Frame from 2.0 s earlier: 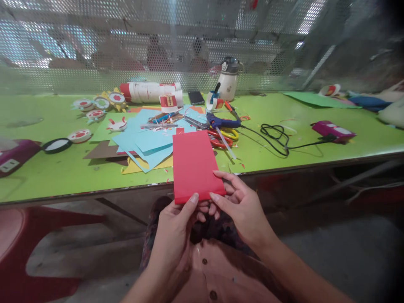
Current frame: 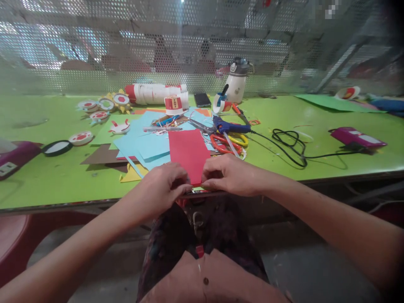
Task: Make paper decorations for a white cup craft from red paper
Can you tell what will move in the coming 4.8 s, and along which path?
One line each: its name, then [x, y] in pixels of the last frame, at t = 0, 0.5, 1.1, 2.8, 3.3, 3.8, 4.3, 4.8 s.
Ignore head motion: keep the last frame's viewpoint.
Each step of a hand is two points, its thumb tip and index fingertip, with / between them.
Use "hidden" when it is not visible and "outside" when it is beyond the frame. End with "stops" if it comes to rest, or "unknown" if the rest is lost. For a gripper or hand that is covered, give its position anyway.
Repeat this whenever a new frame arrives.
right hand: [206, 184]/[207, 186] [209, 180]/[204, 181] [212, 180]/[211, 181] [214, 178]/[207, 175] [220, 168]/[214, 169] [200, 209]/[202, 185] [209, 212]/[215, 181] [207, 208]/[216, 187]

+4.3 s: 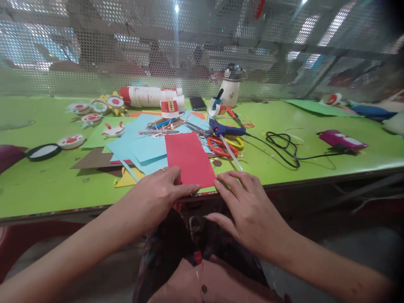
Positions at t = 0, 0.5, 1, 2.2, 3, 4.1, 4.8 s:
left hand: [182, 194]/[198, 192] [185, 186]/[189, 180] [183, 185]/[180, 190] [190, 216]/[182, 203] [175, 213]/[179, 198] [150, 215]/[153, 198] unknown
right hand: [209, 216]/[214, 184] [207, 212]/[214, 190] [205, 216]/[202, 186] [214, 211]/[212, 186] [215, 185]/[212, 173] [199, 157]/[207, 130] [175, 164]/[169, 150]

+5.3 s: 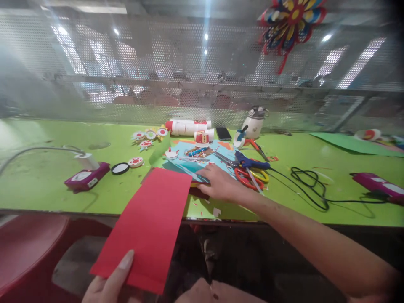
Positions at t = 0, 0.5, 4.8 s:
red paper sheet: hidden [162, 212] [208, 192]
blue hot glue gun: [250, 162] [250, 162] [269, 150]
right hand: [199, 184]/[196, 175] [207, 170]/[210, 177] [274, 152]/[274, 148]

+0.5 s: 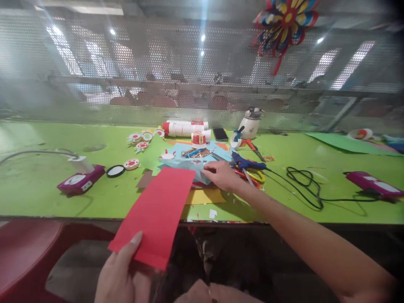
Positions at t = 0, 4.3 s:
red paper sheet: [158, 215] [204, 194]
blue hot glue gun: [246, 163] [265, 150]
left hand: [149, 251]/[146, 235] [198, 198]/[197, 200]
right hand: [203, 172]/[207, 178] [270, 153]/[270, 148]

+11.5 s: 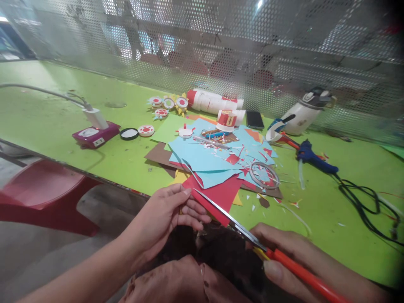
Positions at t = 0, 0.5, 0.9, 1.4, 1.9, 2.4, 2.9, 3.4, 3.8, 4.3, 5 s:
narrow red paper strip: hidden hidden hidden hidden hidden hidden hidden hidden [207, 217] [179, 231] outside
scissors with orange and yellow handles: [254, 242] [252, 238] [250, 236] [247, 231] [247, 230] [246, 233] [245, 231] [239, 231] [234, 231] [264, 287] outside
left hand: [195, 191]/[202, 203] [196, 189]/[201, 202] [197, 191]/[202, 203] [198, 192]/[201, 204] [197, 190]/[200, 203] [197, 189]/[202, 200] [197, 188]/[200, 199] [196, 190]/[201, 202] [192, 196]/[198, 207] [174, 223]/[179, 220] outside

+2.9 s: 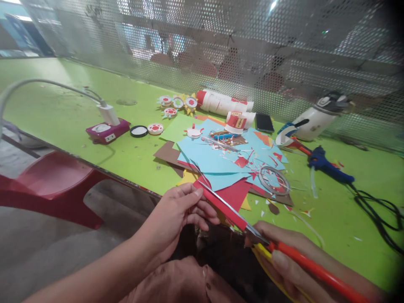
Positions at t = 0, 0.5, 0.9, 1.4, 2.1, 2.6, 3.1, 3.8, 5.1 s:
narrow red paper strip: hidden hidden [217, 220] [190, 232] outside outside [241, 296] [259, 290] [253, 287]
scissors with orange and yellow handles: [258, 237] [252, 237] [247, 237] [280, 300] outside outside outside outside outside
left hand: [207, 189]/[210, 201] [207, 191]/[211, 203] [202, 197]/[208, 209] [184, 224]/[189, 221] outside outside outside/[248, 300] outside outside

